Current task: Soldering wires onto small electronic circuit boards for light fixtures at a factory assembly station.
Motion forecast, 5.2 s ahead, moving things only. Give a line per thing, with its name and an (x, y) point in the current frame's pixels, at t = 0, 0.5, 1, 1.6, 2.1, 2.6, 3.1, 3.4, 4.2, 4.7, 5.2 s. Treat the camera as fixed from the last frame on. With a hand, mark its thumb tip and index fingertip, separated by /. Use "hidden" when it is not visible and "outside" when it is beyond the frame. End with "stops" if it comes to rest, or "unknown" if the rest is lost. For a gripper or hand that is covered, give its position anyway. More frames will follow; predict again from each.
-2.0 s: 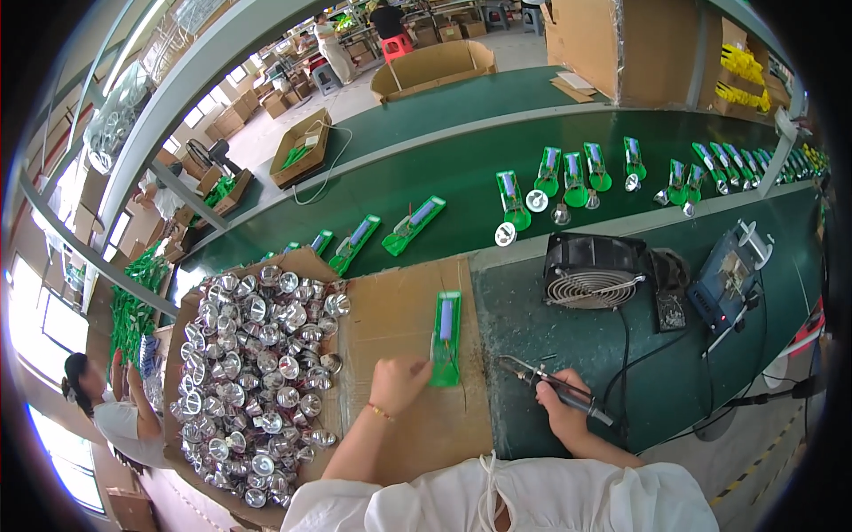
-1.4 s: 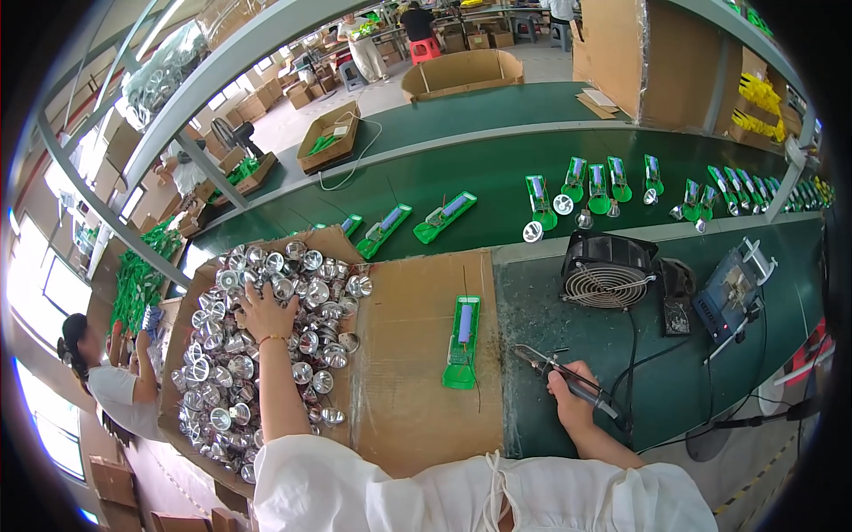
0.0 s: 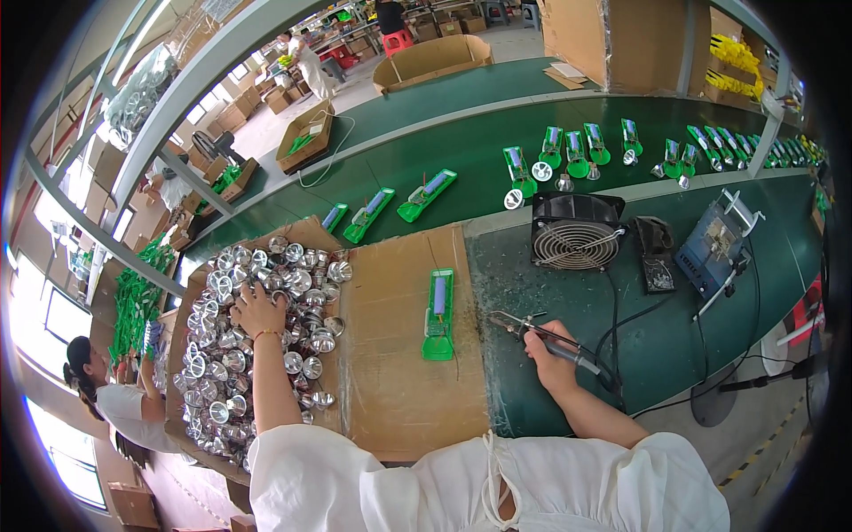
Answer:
soldering iron: (559, 346) (559, 344) (564, 339) (553, 331) (560, 327) (564, 336) (569, 344) (568, 352) (535, 387) (541, 383) (537, 379)
green lamp housing with battery: (439, 314) (439, 314) (439, 314) (439, 314) (439, 314) (442, 314) (456, 338) stops
silver reflector cup with wires: hidden hidden hidden (367, 307) (367, 307) (367, 307) (367, 307) (401, 335) (434, 399) stops
left hand: (279, 298)/(255, 284) (283, 298)/(260, 285) (318, 306)/(297, 285) (395, 383)/(375, 360) (408, 386)/(391, 366) (435, 341)/(424, 342) (393, 330)/(384, 328) (404, 322)/(400, 321) (446, 369)/(443, 370) stops
right hand: (528, 333)/(533, 334) (528, 331)/(533, 333) (535, 327)/(539, 330) (523, 318)/(527, 324) (532, 313)/(534, 317) (537, 322)/(542, 322) (542, 329)/(547, 329) (542, 341)/(548, 339) (505, 382)/(515, 378) (514, 375)/(521, 371) (504, 369)/(513, 368)

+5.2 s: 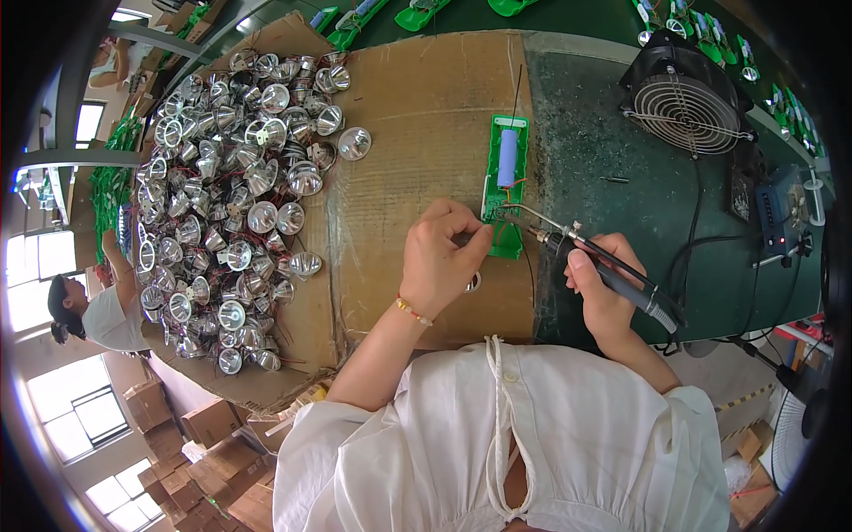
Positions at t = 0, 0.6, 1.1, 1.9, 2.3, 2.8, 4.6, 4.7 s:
soldering iron: (612, 277) (620, 275) (651, 252) (635, 254) (636, 254) (636, 246) (625, 267) (621, 269)
green lamp housing with battery: (506, 186) (506, 186) (503, 182) (632, 4) stops
green lamp housing with battery: (511, 5) (511, 5) (511, 5) outside (487, 142) (492, 156) stops
silver reflector cup with wires: (473, 282) (471, 280) (483, 280) (603, 17) stops
left hand: (485, 226)/(479, 232) (484, 227)/(477, 233) (479, 223)/(470, 226) (531, 33)/(513, 23) (488, 205)/(462, 174) (388, 183)/(379, 157) (464, 206)/(455, 212) (468, 203)/(460, 210)
right hand: (573, 250)/(582, 250) (586, 248)/(590, 247) (629, 230)/(636, 233) (606, 228)/(617, 228) (610, 223)/(619, 225) (610, 217)/(617, 219) (590, 248)/(602, 239) (579, 250)/(593, 241)

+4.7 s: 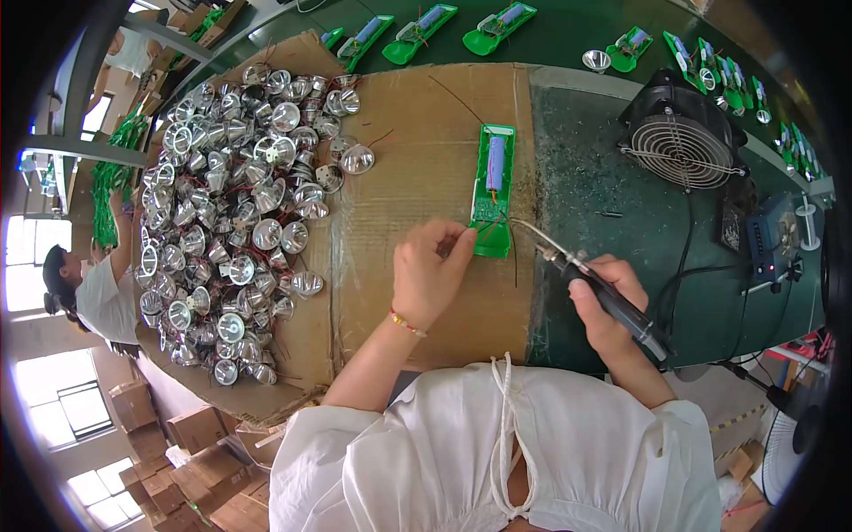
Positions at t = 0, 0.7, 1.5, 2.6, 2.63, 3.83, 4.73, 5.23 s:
soldering iron: (611, 299) (592, 277) (595, 280) (602, 282) (602, 281) (627, 284) (646, 289) (600, 315)
green lamp housing with battery: (499, 28) (499, 28) (499, 28) (499, 28) (499, 28) (541, 32) (520, 208) (520, 208)
silver reflector cup with wires: (357, 158) (357, 158) (357, 158) (357, 158) (357, 158) hidden (413, 228) (462, 248)
left hand: (469, 232)/(460, 238) (463, 224)/(456, 230) (464, 223)/(456, 231) (478, 229)/(470, 229) (477, 229)/(470, 229) (505, 45)/(494, 44) (430, 192)/(427, 190) (486, 241)/(479, 240)
right hand: (573, 280)/(586, 272) (556, 257)/(566, 253) (565, 262)/(574, 256) (575, 262)/(582, 258) (575, 262)/(581, 258) (595, 257)/(605, 258) (633, 265)/(637, 264) (568, 296)/(580, 288)

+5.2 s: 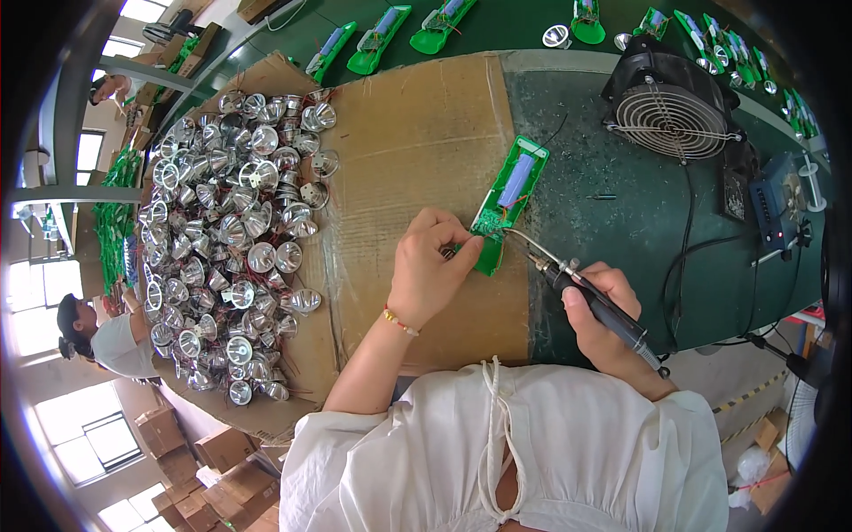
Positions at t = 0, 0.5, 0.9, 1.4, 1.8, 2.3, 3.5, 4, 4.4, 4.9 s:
soldering iron: (599, 306) (598, 305) (603, 306) (600, 300) (588, 289) (599, 298) (641, 280) (637, 268) stops
green lamp housing with battery: (442, 24) (442, 24) (442, 24) (442, 24) (442, 24) (442, 24) (442, 24) (499, 3) (494, 26) (494, 30)
silver reflector cup with wires: (449, 251) (447, 252) (446, 250) (446, 248) (452, 271) (452, 272) (549, 30) stops
left hand: (476, 241)/(468, 240) (471, 240)/(466, 243) (470, 240)/(465, 242) (472, 237)/(466, 238) (475, 233)/(467, 239) (473, 234)/(465, 241) (452, 217)/(449, 219) (517, 14)/outside (473, 64)/(467, 62) (472, 44)/(460, 57)
right hand: (564, 289)/(576, 279) (559, 284)/(570, 281) (568, 285)/(578, 279) (564, 280)/(576, 274) (556, 273)/(566, 270) (565, 276)/(575, 271) (620, 261)/(628, 256) (610, 246)/(618, 247) (613, 242)/(615, 245) (605, 240)/(610, 242)

